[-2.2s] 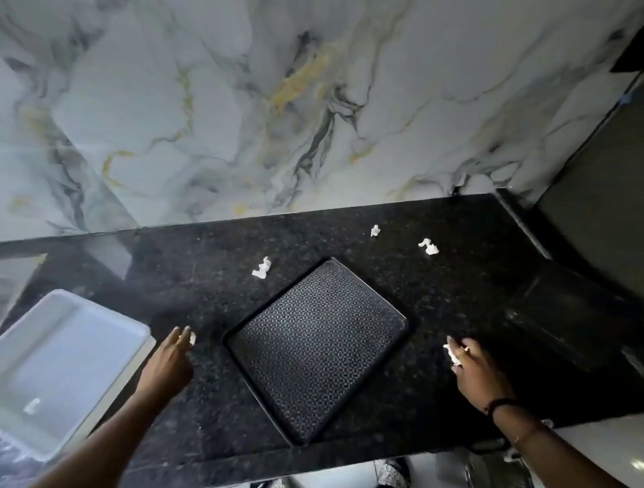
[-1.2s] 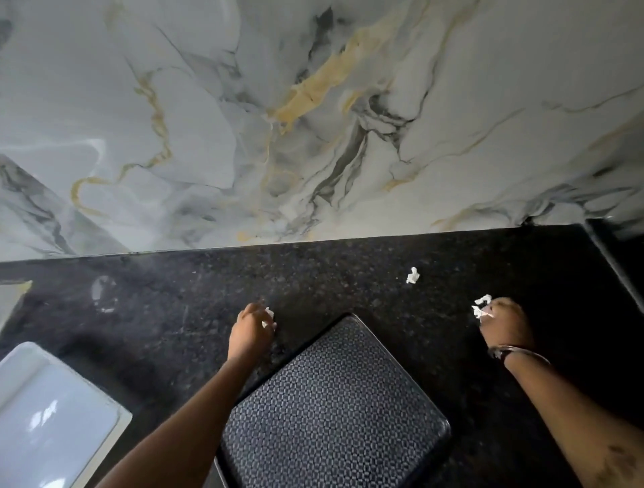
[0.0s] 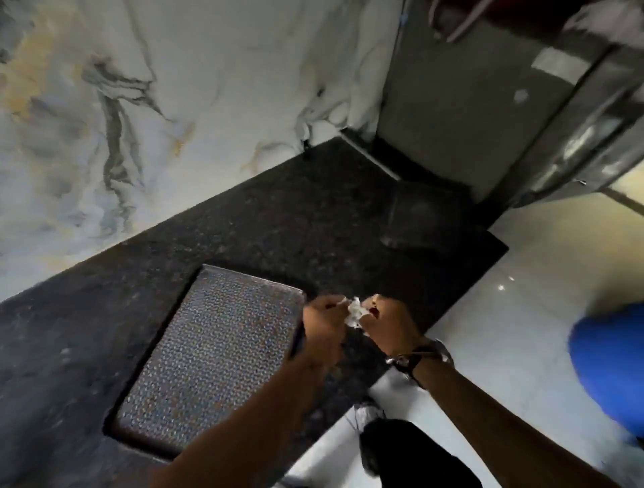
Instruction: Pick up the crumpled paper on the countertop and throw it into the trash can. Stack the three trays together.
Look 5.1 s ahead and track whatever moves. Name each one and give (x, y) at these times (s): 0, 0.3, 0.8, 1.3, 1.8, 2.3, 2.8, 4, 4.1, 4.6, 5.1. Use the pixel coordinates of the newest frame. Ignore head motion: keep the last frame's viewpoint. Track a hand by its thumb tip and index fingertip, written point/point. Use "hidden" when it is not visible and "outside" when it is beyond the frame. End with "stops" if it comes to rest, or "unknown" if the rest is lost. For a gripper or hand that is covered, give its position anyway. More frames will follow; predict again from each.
crumpled white paper: (356, 313) (468, 370) (452, 358) hidden hidden hidden hidden hidden hidden hidden hidden
large flat black patterned tray: (209, 357) (209, 357) (209, 357) (209, 357) (241, 355) (275, 360) (308, 337) stops
white plastic tray: outside outside outside outside outside outside outside (257, 383) stops
small deep black tray: (428, 216) (428, 216) (428, 216) (428, 216) (428, 216) (428, 216) (428, 216) (428, 216) (428, 216) (423, 222) (340, 200)
left hand: (345, 310)/(350, 313) (453, 371)/(468, 373) (448, 368)/(452, 357) (343, 377)/(338, 363) (168, 454)/(166, 442) outside outside (199, 356)/(174, 360) (280, 292)/(274, 299) (395, 220)/(391, 227) (287, 185)/(306, 200)
right hand: (357, 313)/(360, 317) (476, 387)/(470, 381) (468, 377)/(464, 371) (383, 330)/(377, 314) (312, 312)/(314, 313) (289, 342)/(306, 333) (107, 439)/(119, 430) (329, 285)/(335, 282) (381, 256)/(388, 251) (455, 225)/(456, 236) (373, 231)/(371, 226)

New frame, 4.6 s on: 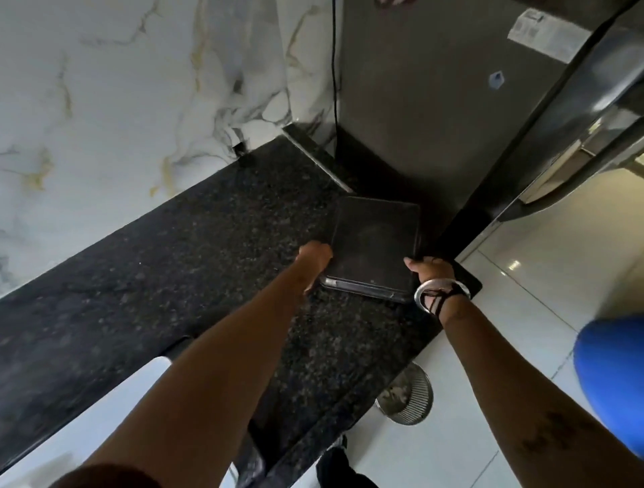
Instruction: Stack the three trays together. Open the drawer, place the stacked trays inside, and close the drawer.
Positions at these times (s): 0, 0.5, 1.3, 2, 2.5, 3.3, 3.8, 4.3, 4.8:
large flat black patterned tray: (247, 458) (247, 458) (247, 458) (247, 458) (247, 458) (247, 458) (247, 458) (247, 458) outside
white plastic tray: (91, 433) (91, 433) (91, 433) (91, 433) (91, 433) (91, 433) (91, 433) (91, 433) outside
small deep black tray: (372, 247) (218, 261) (135, 475) outside outside outside outside outside outside
left hand: (328, 254)/(328, 259) (106, 263)/(154, 273) outside outside outside outside outside outside outside
right hand: (407, 256)/(412, 266) (249, 313)/(240, 309) (192, 455)/(191, 443) outside outside outside outside (125, 478)/(182, 439) outside

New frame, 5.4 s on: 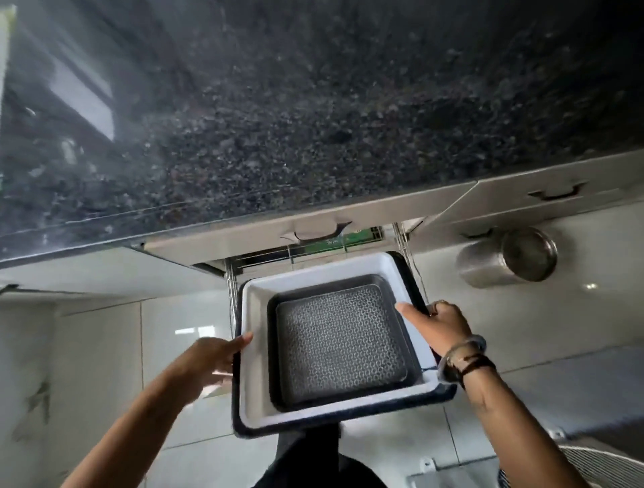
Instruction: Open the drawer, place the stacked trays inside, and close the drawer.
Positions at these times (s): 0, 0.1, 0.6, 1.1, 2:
large flat black patterned tray: (342, 347) (331, 319) (274, 313) stops
white plastic tray: (337, 340) (330, 317) (330, 299) stops
small deep black tray: (340, 342) (333, 319) (332, 297) stops
wire basket drawer with beige front: (327, 332) (327, 332) (327, 332) (331, 317) (323, 253)
left hand: (250, 336)/(246, 360) (260, 319)/(255, 333) (277, 323)/(278, 323) (255, 365)/(230, 376) (222, 252)/(257, 257)
right hand: (400, 304)/(424, 327) (380, 292)/(401, 305) (363, 299)/(384, 293) (409, 321)/(433, 317) (409, 220)/(379, 249)

